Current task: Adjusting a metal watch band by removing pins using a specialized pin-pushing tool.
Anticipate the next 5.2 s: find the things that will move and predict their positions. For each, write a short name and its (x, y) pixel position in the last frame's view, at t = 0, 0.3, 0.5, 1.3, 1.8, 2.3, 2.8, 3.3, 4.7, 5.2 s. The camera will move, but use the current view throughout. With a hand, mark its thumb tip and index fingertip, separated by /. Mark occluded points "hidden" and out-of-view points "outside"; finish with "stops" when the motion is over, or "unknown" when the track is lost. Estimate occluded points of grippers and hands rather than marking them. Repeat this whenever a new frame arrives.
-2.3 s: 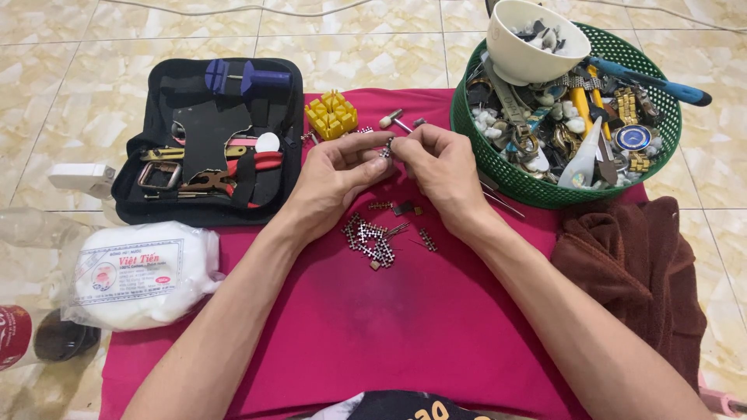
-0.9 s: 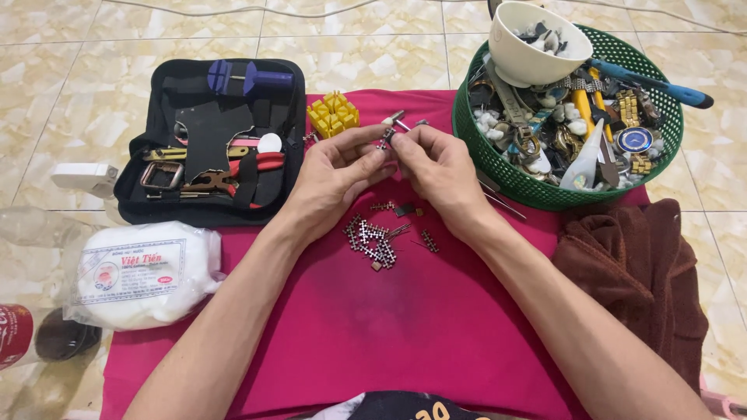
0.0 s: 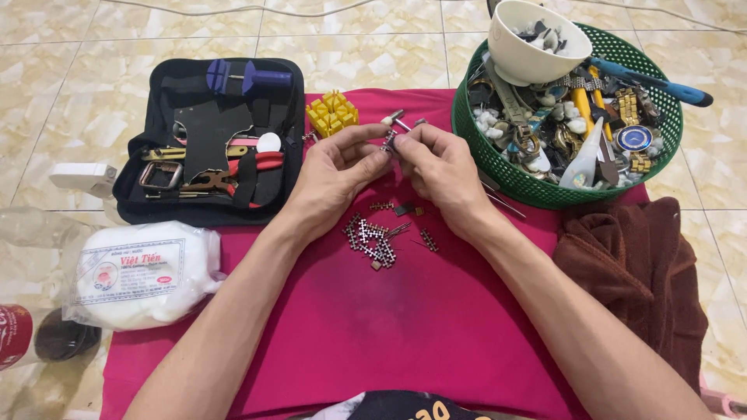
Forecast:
left hand: (389, 154)/(387, 130) (388, 158)/(386, 132) (387, 157)/(387, 131) (392, 157)/(393, 133) (391, 159)/(392, 136) (390, 160)/(390, 139) (390, 159)/(392, 137) (389, 154)/(393, 136) (398, 157)/(403, 159) (387, 150)/(397, 157)

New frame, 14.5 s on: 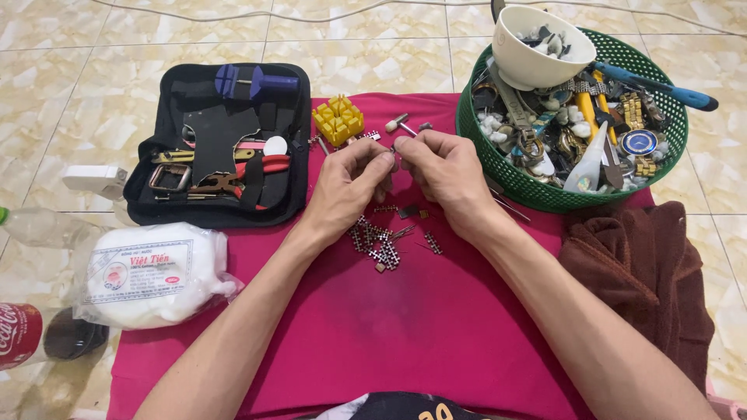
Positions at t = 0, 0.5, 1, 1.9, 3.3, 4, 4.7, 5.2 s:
right hand: (394, 142)/(402, 165) (400, 136)/(404, 161) (400, 136)/(404, 161) (402, 137)/(404, 160) (404, 137)/(404, 161) (398, 139)/(400, 164) (405, 135)/(405, 160) (408, 134)/(410, 159)

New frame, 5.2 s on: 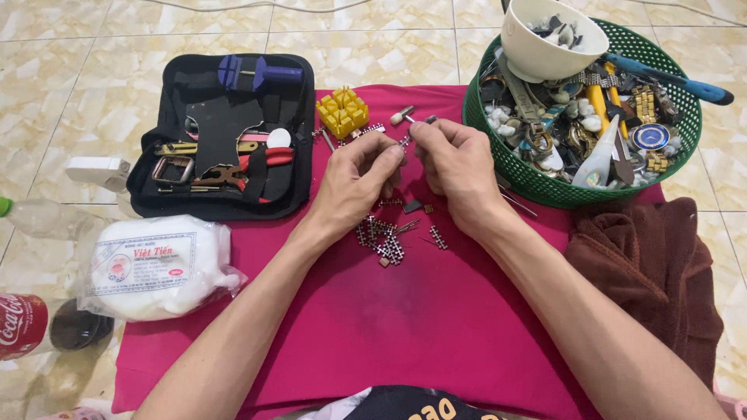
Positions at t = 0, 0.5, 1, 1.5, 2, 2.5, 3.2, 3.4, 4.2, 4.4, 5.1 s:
left hand: (398, 151)/(405, 164) (394, 148)/(403, 160) (395, 147)/(404, 161) (391, 147)/(401, 160) (390, 146)/(399, 160) (390, 145)/(399, 159) (391, 146)/(400, 160) (392, 147)/(399, 160) (392, 146)/(401, 160) (395, 149)/(404, 162) (387, 133)/(399, 143)
right hand: (414, 127)/(416, 152) (410, 125)/(412, 150) (412, 127)/(412, 152) (408, 130)/(410, 156) (404, 138)/(403, 161) (407, 132)/(405, 156) (389, 139)/(390, 163) (393, 139)/(393, 162) (395, 138)/(399, 161) (425, 122)/(419, 147) (406, 136)/(407, 157)

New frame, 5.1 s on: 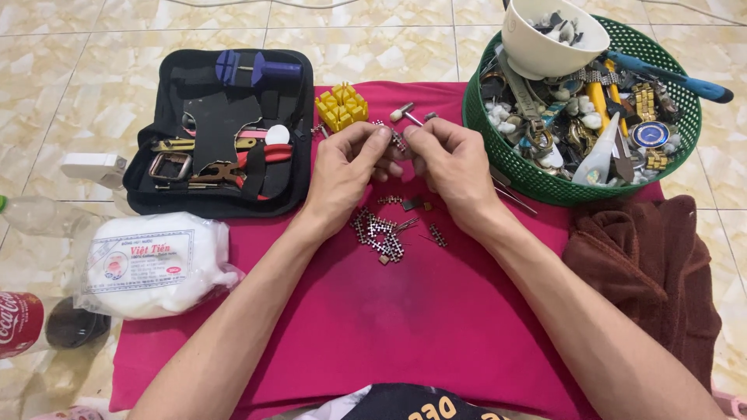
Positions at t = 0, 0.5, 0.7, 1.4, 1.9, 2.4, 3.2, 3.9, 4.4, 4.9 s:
left hand: (387, 130)/(399, 140) (390, 140)/(403, 129) (401, 150)/(402, 121) (392, 149)/(397, 122) (392, 154)/(401, 130) (393, 154)/(401, 131) (393, 146)/(395, 134) (393, 143)/(394, 133) (392, 143)/(390, 131) (399, 144)/(383, 140)
right hand: (406, 132)/(407, 153) (393, 141)/(396, 161) (398, 140)/(399, 159) (415, 127)/(410, 149) (404, 138)/(406, 157) (408, 133)/(408, 154) (418, 126)/(413, 147) (413, 126)/(411, 151) (418, 121)/(409, 146) (424, 122)/(413, 146)

